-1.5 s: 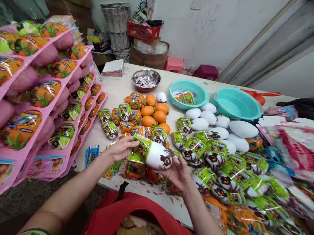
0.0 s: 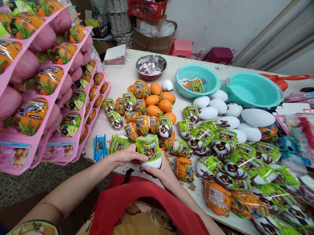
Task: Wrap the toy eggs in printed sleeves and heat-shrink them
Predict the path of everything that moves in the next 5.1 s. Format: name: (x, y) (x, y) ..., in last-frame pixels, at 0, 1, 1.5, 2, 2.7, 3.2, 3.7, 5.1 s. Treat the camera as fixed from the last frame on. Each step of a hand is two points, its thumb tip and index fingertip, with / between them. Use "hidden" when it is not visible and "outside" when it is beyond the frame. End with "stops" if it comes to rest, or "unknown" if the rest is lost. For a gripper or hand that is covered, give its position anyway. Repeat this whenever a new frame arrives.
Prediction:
white toy egg with dark print: (151, 157) (172, 136) (177, 122) (181, 110) stops
green printed sleeve: (149, 149) (173, 132) (178, 119) (181, 108) stops
white toy egg with dark print: (208, 114) (208, 114) (208, 114) (208, 114) (208, 114) (208, 114) (218, 106) (158, 179)
green printed sleeve: hidden hidden (119, 146) (115, 146) (151, 146) (158, 130) (149, 130) (158, 164)
left hand: (150, 161)/(153, 151) (142, 144)/(142, 135) (116, 142)/(114, 143) (110, 141)/(110, 144) (146, 143)/(143, 148) (156, 127)/(154, 123) (146, 125)/(145, 123) (157, 177)/(161, 161)
right hand: (148, 166)/(153, 147) (172, 133)/(171, 131) unknown

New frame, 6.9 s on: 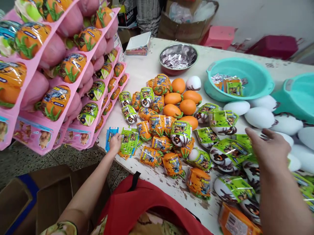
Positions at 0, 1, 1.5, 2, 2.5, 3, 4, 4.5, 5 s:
white toy egg with dark print: (307, 137) (307, 137) (307, 137) outside (205, 157) (187, 167) (179, 176) (176, 183) (177, 178)
green printed sleeve: (129, 141) (182, 148) (184, 135) (178, 131) (185, 157) (177, 149) (179, 164) (180, 169) (177, 180)
left hand: (123, 135)/(122, 136) (191, 142)/(186, 146) (208, 129)/(203, 124) (200, 126)/(194, 123) (204, 155)/(201, 152) (198, 145)/(197, 146) (183, 181)/(183, 166) (183, 175)/(181, 167) (177, 192)/(177, 172)
right hand: (244, 129)/(255, 129) (206, 156)/(204, 158) outside outside (232, 169)/(217, 155) (205, 176)/(196, 159) (187, 186)/(188, 162) (186, 187)/(179, 171) (180, 194)/(178, 176)

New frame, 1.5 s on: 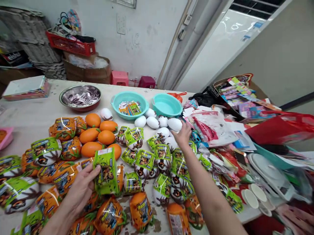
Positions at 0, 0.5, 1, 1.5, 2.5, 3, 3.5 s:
white toy egg with dark print: (175, 124) (173, 134) (131, 180) (116, 210) outside outside outside
green printed sleeve: (106, 171) (98, 172) (110, 200) (87, 207) (92, 228) outside outside
left hand: (102, 166)/(104, 158) (96, 165)/(97, 161) (109, 194)/(112, 189) (88, 197)/(96, 193) outside/(97, 227) outside/(96, 229) outside
right hand: (169, 131)/(178, 123) (169, 134)/(171, 129) (129, 191)/(126, 180) (111, 224)/(111, 200) outside/(103, 212) outside outside

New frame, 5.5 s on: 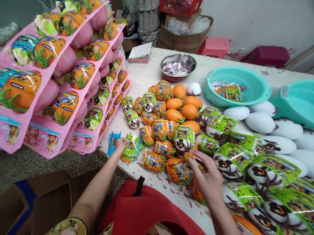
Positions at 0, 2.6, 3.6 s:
white toy egg with dark print: (276, 145) outside (191, 179)
green printed sleeve: hidden (178, 132) (197, 162)
right hand: (190, 160)/(192, 153) outside (198, 190)/(191, 160)

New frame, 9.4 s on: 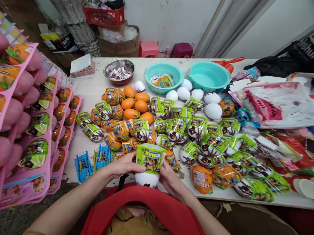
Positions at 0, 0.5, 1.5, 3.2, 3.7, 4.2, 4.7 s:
white toy egg with dark print: (148, 173) (143, 169) (149, 162) hidden hidden hidden hidden
green printed sleeve: (150, 159) (144, 166) (147, 170) hidden hidden hidden hidden
blue printed sleeve: (104, 157) (104, 157) (104, 157) (104, 157) (97, 157) hidden hidden
left hand: (147, 169)/(151, 156) (138, 183)/(144, 166) (144, 180)/(145, 168) (92, 151)/(92, 155) (94, 158)/(91, 158) (95, 159)/(93, 161) (92, 161)/(91, 161)
right hand: (157, 168)/(150, 154) (145, 182)/(144, 167) (149, 179)/(149, 164) unknown

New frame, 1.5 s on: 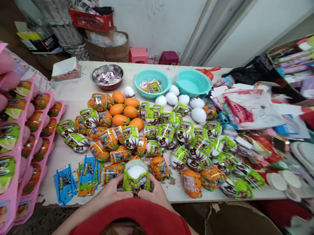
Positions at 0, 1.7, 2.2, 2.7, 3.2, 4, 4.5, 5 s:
green printed sleeve: hidden hidden hidden (92, 173) (86, 175) (135, 182) (158, 172) (166, 168)
blue printed sleeve: (90, 170) (90, 170) (75, 172) hidden hidden hidden hidden hidden
left hand: (134, 194)/(136, 178) (77, 164)/(76, 167) (79, 170)/(77, 171) (81, 172)/(79, 174) (78, 174)/(76, 175) (127, 184)/(128, 185) (155, 174)/(147, 165) unknown

